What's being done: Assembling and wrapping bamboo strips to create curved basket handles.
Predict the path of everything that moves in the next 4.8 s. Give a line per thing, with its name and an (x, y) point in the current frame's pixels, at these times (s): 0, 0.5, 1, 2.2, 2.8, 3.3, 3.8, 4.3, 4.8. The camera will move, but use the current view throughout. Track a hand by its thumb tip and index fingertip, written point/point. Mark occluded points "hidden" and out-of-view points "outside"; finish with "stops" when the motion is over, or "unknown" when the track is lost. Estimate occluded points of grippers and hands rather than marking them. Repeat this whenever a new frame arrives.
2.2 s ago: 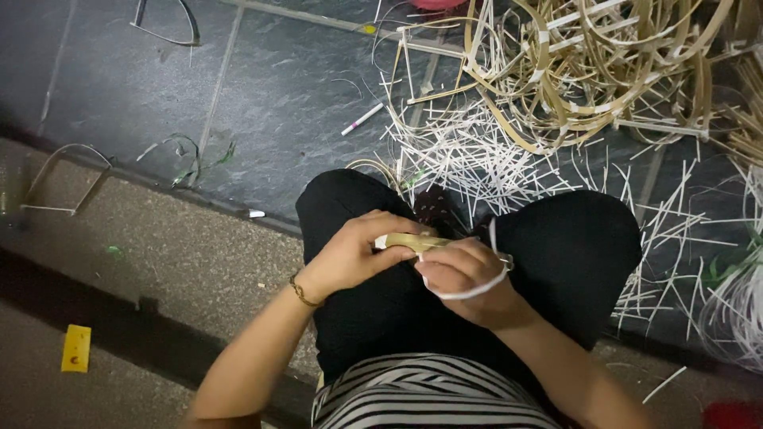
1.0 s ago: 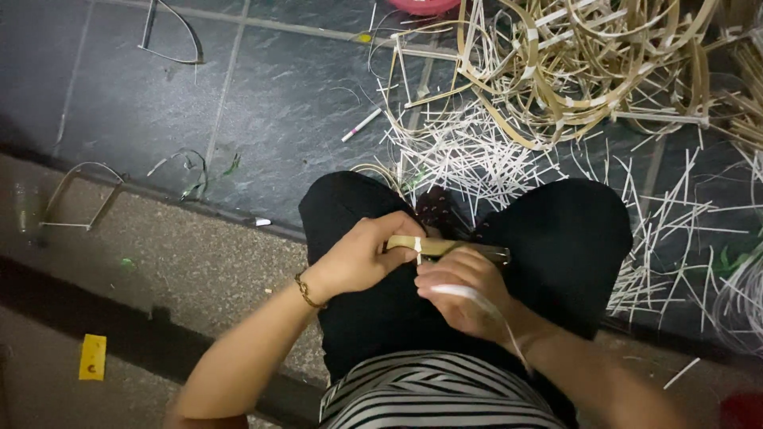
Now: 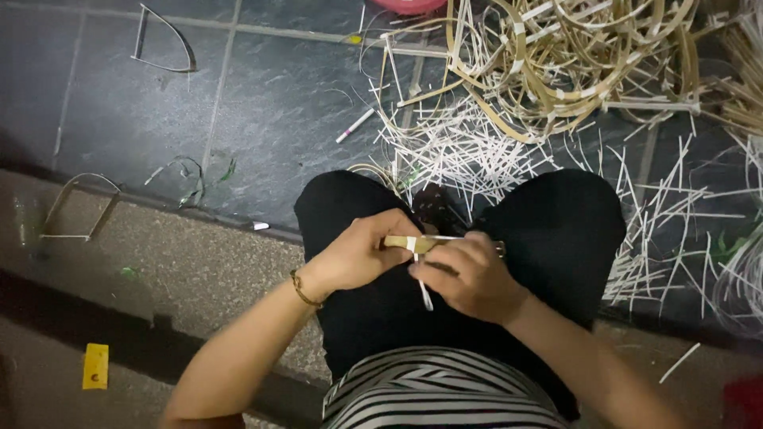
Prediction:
curved bamboo basket handle: (429, 244) (430, 251) (427, 244) (446, 225) (442, 200) (441, 197) stops
white binding strip: (423, 286) (429, 203) (424, 290) (423, 225) (415, 222) (415, 219) (418, 221) (420, 219) (426, 229)
left hand: (409, 255)/(417, 241) (415, 270)/(420, 244) (412, 256)/(421, 241) (395, 217)/(410, 225) (404, 221)/(419, 226) (407, 221)/(419, 229) (410, 221)/(424, 230) (412, 223)/(425, 228) (415, 223)/(430, 226)
right hand: (426, 271)/(422, 266) (420, 215)/(427, 226) (426, 268)/(426, 263) (442, 244)/(437, 233) (437, 202)/(445, 191) (431, 208)/(439, 195) (425, 219)/(437, 199) (434, 224)/(438, 214) (433, 226)/(433, 213)

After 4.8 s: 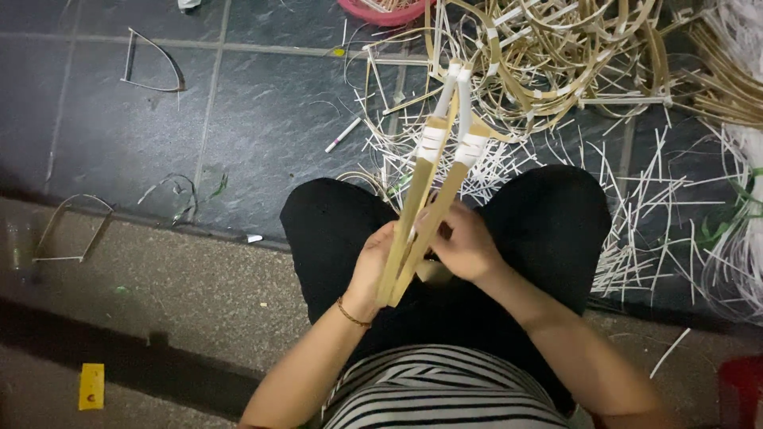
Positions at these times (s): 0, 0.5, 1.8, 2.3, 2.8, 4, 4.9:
curved bamboo basket handle: (427, 197) (426, 196) (439, 200) (429, 189) (379, 171) (369, 177) (388, 207)
white binding strip: (414, 234) hidden hidden hidden (396, 256) (419, 266) (503, 310)
left hand: (403, 229)/(417, 231) (402, 228)/(415, 235) (408, 230)/(422, 237) (401, 224)/(414, 229) (389, 220)/(400, 227) (386, 223)/(404, 215) (478, 240)/(482, 242)
right hand: (420, 231)/(419, 218) (417, 230)/(422, 220) (422, 230)/(430, 221) (427, 248)/(423, 231) (420, 284)/(422, 277) (465, 292)/(454, 305) (560, 373)/(573, 357)

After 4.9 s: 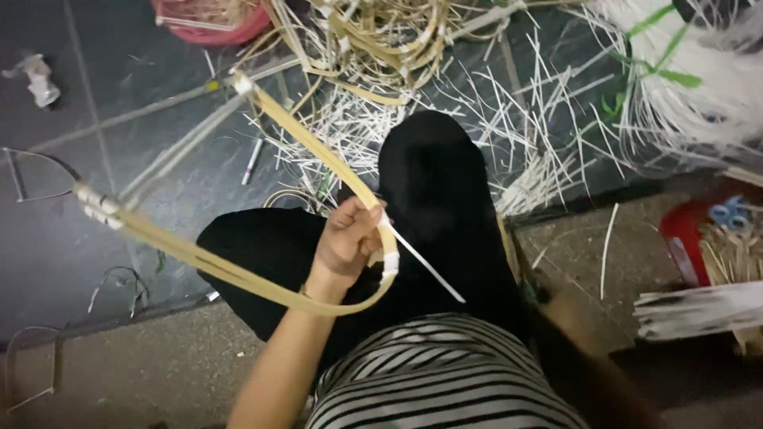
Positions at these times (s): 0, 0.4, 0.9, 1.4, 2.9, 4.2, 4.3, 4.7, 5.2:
curved bamboo basket handle: (274, 214) (264, 219) (328, 205) (325, 217) (335, 226) (313, 243) (309, 243) (319, 246) (308, 248)
white binding strip: (423, 262) (438, 260) (454, 226) (454, 232) hidden hidden hidden hidden hidden
white binding strip: hidden hidden hidden hidden (422, 117) (366, 308) (364, 308) (369, 200) (309, 246)
left hand: (375, 209)/(380, 209) (374, 203)/(382, 206) (397, 230)/(399, 233) (416, 236)/(421, 238) (283, 232)/(296, 234) (298, 251)/(307, 242) (300, 258)/(301, 240) (305, 259)/(296, 238) (294, 259)/(291, 243)
right hand: (523, 294)/(531, 274) (468, 310)/(481, 268) (459, 302)/(480, 279) (467, 313)/(487, 290) (415, 158)/(406, 155) (322, 261)/(310, 259) (322, 257)/(306, 257) (288, 226)/(290, 219) (318, 231)/(325, 235)

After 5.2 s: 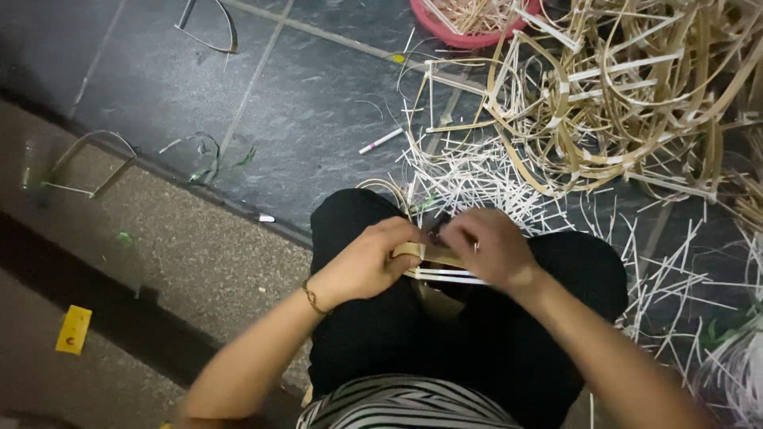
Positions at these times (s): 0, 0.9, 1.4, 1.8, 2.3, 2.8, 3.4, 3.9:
curved bamboo basket handle: (436, 260) (443, 268) (452, 263) (453, 274) (456, 262) (448, 269) (487, 246) (484, 228)
white binding strip: (422, 251) (430, 195) (433, 288) (447, 206) (435, 320) (437, 210) (443, 239) (442, 240)
left hand: (417, 260)/(425, 245) (423, 282)/(428, 256) (425, 270)/(432, 257) (430, 289)/(437, 267) (427, 269)/(435, 257) (424, 280)/(436, 256) (418, 230)/(431, 239) (423, 236)/(439, 246)
right hand: (440, 246)/(441, 253) (425, 228)/(433, 242) (434, 300)/(427, 296) (438, 227)/(441, 240) (433, 309)/(427, 300) (431, 234)/(441, 249) (468, 251)/(463, 244) (458, 228)/(460, 224)

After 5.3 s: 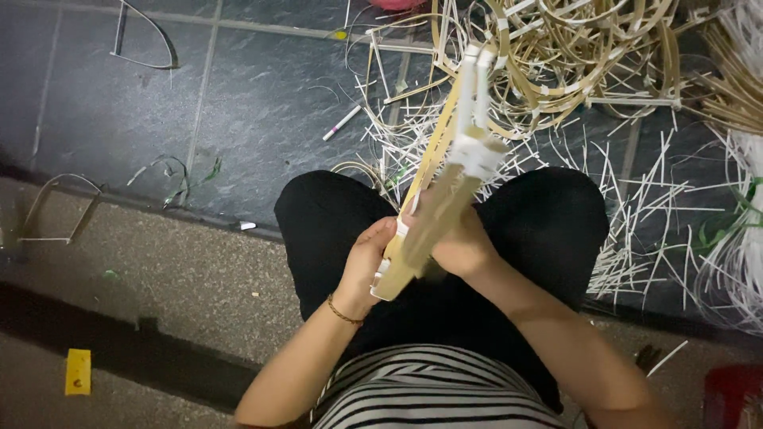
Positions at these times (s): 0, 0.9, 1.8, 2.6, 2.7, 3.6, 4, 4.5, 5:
curved bamboo basket handle: (439, 191) (430, 189) (440, 192) (391, 169) (412, 182) (373, 198) (383, 200) (365, 212) (361, 212)
white binding strip: (403, 226) hidden hidden (445, 269) (479, 279) (506, 294) (510, 304) (536, 291) (480, 244)
green-handled scissors: (647, 357) (647, 357) (647, 357) (647, 357) (647, 357) (647, 357) (642, 412) outside (576, 383)
left hand: (393, 222)/(406, 229) (396, 224)/(410, 228) (402, 228)/(420, 226) (420, 215)/(434, 222) (440, 229)/(453, 235) (467, 234)/(468, 224) (468, 239)/(468, 225) (470, 231)/(471, 219) (458, 222)/(461, 209)
right hand: (410, 218)/(414, 207) (418, 232)/(418, 214) (407, 282)/(407, 279) (494, 301)/(487, 309) (541, 312)/(528, 312) (574, 403)/(604, 399) (590, 412)/(633, 411) (560, 369)/(600, 347) (517, 333)/(541, 311)

